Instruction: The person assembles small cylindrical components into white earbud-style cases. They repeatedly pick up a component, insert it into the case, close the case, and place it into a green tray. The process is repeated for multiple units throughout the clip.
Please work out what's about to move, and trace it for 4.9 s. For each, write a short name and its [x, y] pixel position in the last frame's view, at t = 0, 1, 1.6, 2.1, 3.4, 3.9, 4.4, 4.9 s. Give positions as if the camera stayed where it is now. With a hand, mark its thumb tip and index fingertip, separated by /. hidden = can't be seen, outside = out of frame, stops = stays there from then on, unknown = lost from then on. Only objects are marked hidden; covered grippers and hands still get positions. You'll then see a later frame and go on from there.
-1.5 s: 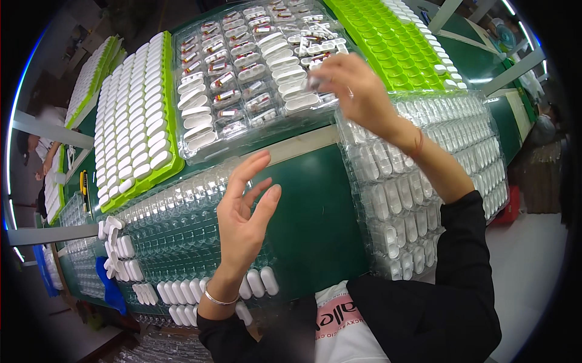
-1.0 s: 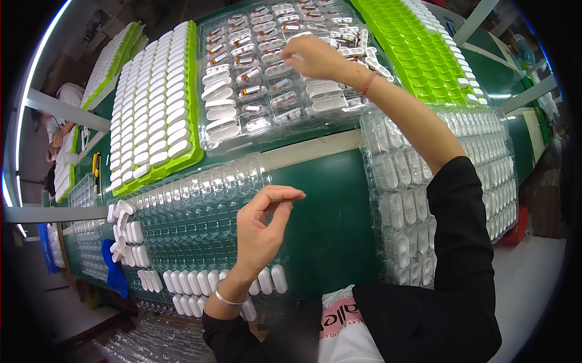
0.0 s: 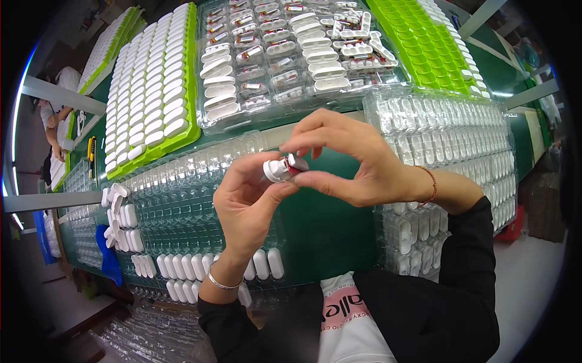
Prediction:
white case insert with red circuit board and battery: [285, 168] [318, 170] [320, 163] [305, 164] [310, 184] [327, 186] [319, 162] [360, 17]
left hand: [288, 187]/[276, 155] [310, 180]/[293, 161] [312, 170]/[289, 156] [297, 172]/[272, 154] [311, 190]/[279, 169] [307, 205]/[273, 179] [296, 166]/[290, 147] [289, 182]/[279, 151]
right hand: [306, 182]/[291, 155] [318, 164]/[314, 152] [315, 153]/[324, 139] [316, 153]/[308, 125] [311, 182]/[301, 168] [309, 194]/[301, 158] [309, 173]/[298, 159] [355, 19]/[353, 12]

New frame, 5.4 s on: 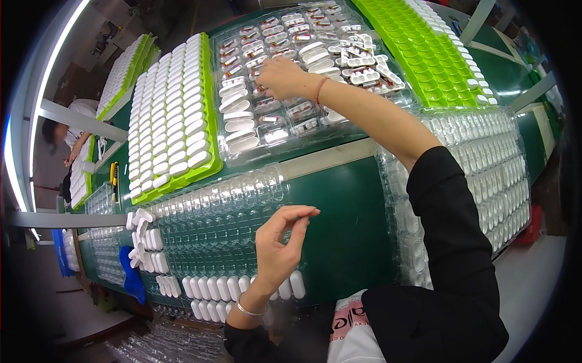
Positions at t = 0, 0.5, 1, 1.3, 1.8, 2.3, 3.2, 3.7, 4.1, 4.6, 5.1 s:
white case insert with red circuit board and battery: [261, 88] [241, 109] [308, 218] [317, 223] [322, 221] [331, 209] [321, 207] [316, 217] [315, 221] [322, 207] [356, 62]
left hand: [304, 219]/[310, 210] [273, 205]/[279, 190] [310, 224]/[301, 194] [321, 234]/[308, 211] [326, 227]/[308, 212] [329, 213]/[309, 198] [318, 209]/[291, 193] [328, 225]/[296, 203] [329, 230]/[296, 209] [317, 215]/[308, 188] [318, 199]/[314, 175]
right hand: [269, 92]/[264, 86] [259, 112]/[253, 105] [334, 225]/[322, 204] [329, 227]/[317, 211] [336, 213]/[324, 206] [337, 198]/[331, 190] [334, 188]/[330, 163] [334, 203]/[328, 204] [332, 211]/[326, 208] [338, 206]/[330, 201] [350, 61]/[349, 52]

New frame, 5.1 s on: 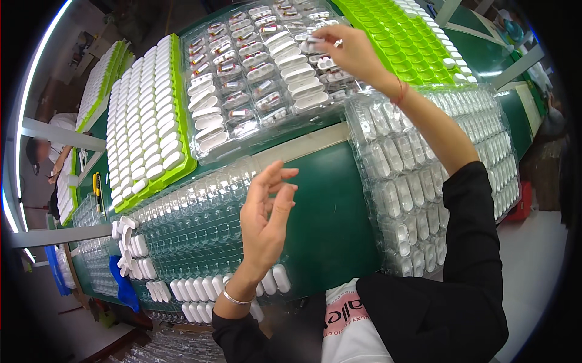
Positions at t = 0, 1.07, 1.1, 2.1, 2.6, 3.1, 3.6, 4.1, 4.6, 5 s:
white case insert with red circuit board and battery: hidden [288, 19] [288, 21] [268, 180] [274, 204] [281, 212] [288, 231] [293, 229] [292, 230] [347, 49]
left hand: [288, 188]/[283, 164] [273, 221]/[275, 209] [273, 221]/[275, 208] [274, 189]/[258, 160] [278, 209]/[268, 185] [289, 221]/[263, 195] [303, 239]/[278, 213] [301, 242]/[277, 217] [297, 245]/[279, 226] [268, 219]/[242, 191]
right hand: [316, 47]/[315, 38] [289, 22]/[290, 19] [290, 22]/[290, 19] [303, 184]/[262, 167] [303, 207]/[281, 189] [305, 206]/[287, 196] [308, 223]/[299, 217] [306, 230]/[288, 208] [308, 224]/[301, 216] [348, 60]/[349, 51]

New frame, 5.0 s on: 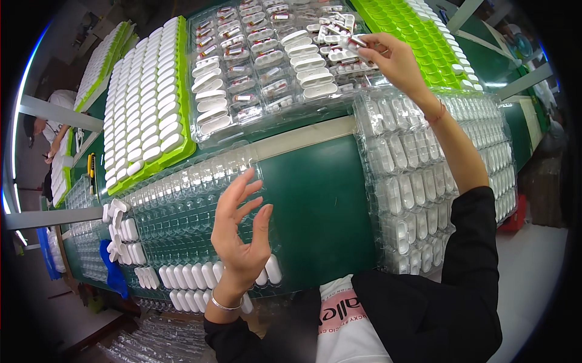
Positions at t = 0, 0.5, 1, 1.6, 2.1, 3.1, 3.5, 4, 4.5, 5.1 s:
white case insert with red circuit board and battery: [268, 59] [256, 50] [252, 50] [303, 169] [291, 183] [299, 202] [295, 202] [305, 199] [302, 204] [304, 183]
left hand: [267, 209]/[242, 177] [273, 207]/[276, 194] [263, 202]/[261, 187] [304, 192]/[292, 159] [285, 202]/[274, 190] [305, 218]/[294, 191] [295, 213]/[290, 191] [316, 211]/[302, 189] [313, 217]/[301, 198] [314, 197]/[293, 181]
right hand: [358, 54]/[359, 45] [272, 55]/[270, 52] [261, 54]/[260, 51] [332, 190]/[315, 180] [322, 191]/[307, 154] [316, 210]/[310, 189] [314, 210]/[314, 189] [325, 199]/[330, 185] [320, 205]/[318, 190] [324, 174]/[340, 148]

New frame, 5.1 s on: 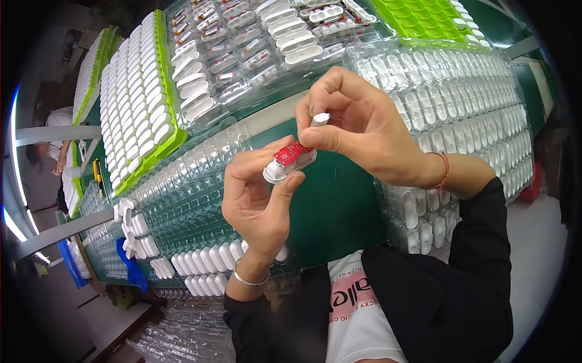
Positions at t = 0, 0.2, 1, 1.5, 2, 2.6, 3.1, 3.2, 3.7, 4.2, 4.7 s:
white case insert with red circuit board and battery: [290, 158] [286, 158] [283, 187] [288, 196] [283, 198] [282, 190] [281, 187] [282, 187] [288, 170] outside hidden
left hand: [301, 173]/[275, 157] [295, 172]/[270, 155] [304, 199]/[273, 177] [312, 208]/[278, 186] [308, 212]/[274, 188] [282, 215]/[259, 183] [278, 202]/[261, 177] [278, 202]/[262, 176] [287, 187]/[259, 149] [276, 179]/[255, 140] [266, 189]/[274, 180]
right hand: [304, 147]/[319, 114] [304, 146]/[304, 116] [311, 175]/[297, 170] [315, 184]/[304, 182] [311, 189]/[298, 186] [310, 190]/[301, 182] [307, 198]/[304, 181] [307, 197]/[303, 182] [306, 176]/[282, 153] outside [241, 16]/[239, 15]

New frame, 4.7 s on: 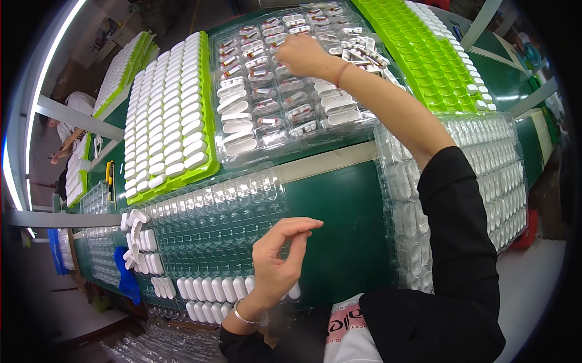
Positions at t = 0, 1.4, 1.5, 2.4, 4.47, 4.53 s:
white case insert with red circuit board and battery: [281, 60] [334, 230] [335, 234] [379, 71] hidden hidden
left hand: [302, 232]/[311, 226] [329, 239]/[324, 220] [331, 240]/[326, 222] [309, 229]/[306, 204] [320, 244]/[311, 225] [319, 248]/[312, 231]
right hand: [288, 62]/[286, 61] [350, 229]/[346, 223] [350, 234]/[346, 223] [369, 66]/[369, 57] [340, 234]/[329, 222] [340, 236]/[329, 223]

